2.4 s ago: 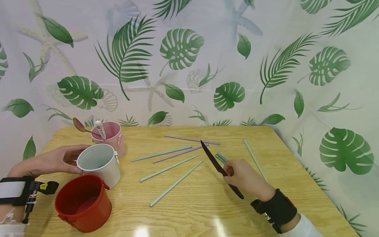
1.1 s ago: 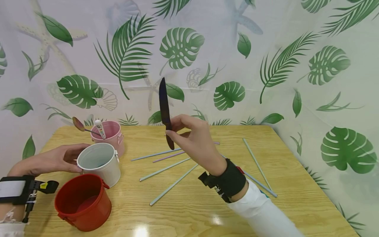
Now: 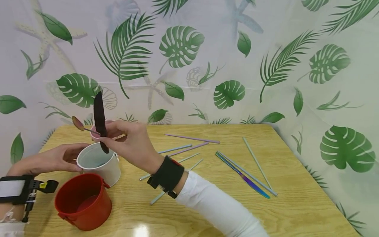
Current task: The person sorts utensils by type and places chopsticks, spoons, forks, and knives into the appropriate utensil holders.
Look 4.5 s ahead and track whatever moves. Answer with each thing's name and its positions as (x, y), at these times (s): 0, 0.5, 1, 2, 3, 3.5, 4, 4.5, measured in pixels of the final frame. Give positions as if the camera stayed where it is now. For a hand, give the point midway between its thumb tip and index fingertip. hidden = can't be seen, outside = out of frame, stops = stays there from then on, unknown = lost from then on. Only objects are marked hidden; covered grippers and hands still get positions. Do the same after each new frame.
dark purple table knife: (101, 124) (93, 145) (86, 153) (82, 152) stops
right hand: (113, 134) (111, 149) (108, 155) (110, 155) (107, 154) (106, 152) (125, 155) (159, 158)

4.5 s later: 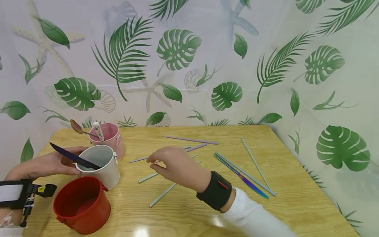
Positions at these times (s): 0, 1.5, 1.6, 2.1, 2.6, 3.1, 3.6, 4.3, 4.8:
right hand: (159, 162) (240, 149) (238, 150) (229, 156) (228, 160) (227, 162) (225, 165) (227, 163) (228, 163)

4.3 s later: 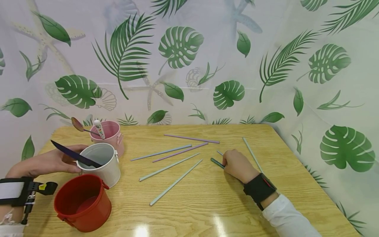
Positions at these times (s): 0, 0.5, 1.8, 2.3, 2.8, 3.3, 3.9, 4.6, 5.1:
iridescent rainbow table knife: (236, 174) (236, 173) (213, 150) (199, 145) (186, 140) (170, 134) (145, 130) (111, 140) (102, 150)
right hand: (228, 162) (230, 163) (212, 147) (198, 138) (187, 131) (174, 125) (154, 124) (124, 136) (112, 147)

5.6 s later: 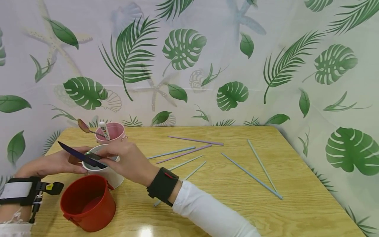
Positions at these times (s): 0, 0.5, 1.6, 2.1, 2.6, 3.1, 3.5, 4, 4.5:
iridescent rainbow table knife: (99, 160) (94, 167) (90, 165) stops
right hand: (112, 156) (108, 164) (116, 159) (140, 151) (181, 147) (216, 144) (228, 144) (242, 138) (251, 138)

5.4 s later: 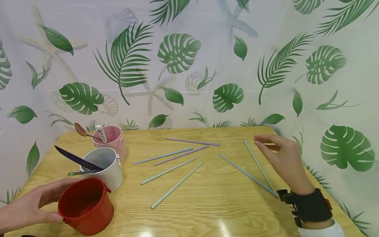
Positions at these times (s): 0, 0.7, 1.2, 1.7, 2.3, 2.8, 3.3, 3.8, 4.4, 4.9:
pale green chopstick: (258, 164) (258, 164) (258, 164) (258, 164) (258, 164) (258, 164) (252, 159) (252, 160) (251, 158) (250, 145)
right hand: (256, 139) (259, 134) (261, 136) (257, 136) (254, 141) (252, 146) (251, 149) (251, 150) (253, 148) (248, 137)

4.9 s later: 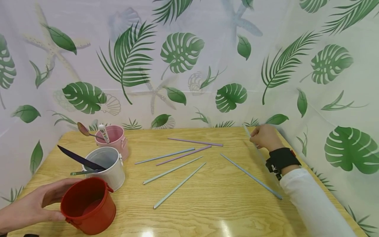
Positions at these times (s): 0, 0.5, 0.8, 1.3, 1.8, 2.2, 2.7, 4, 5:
pale green chopstick: (258, 150) (240, 137) (227, 137) (204, 137) (181, 140) (164, 144) (140, 153) (95, 196) (89, 219)
right hand: (251, 137) (236, 126) (224, 125) (202, 126) (183, 132) (170, 138) (150, 147) (107, 187) (102, 212)

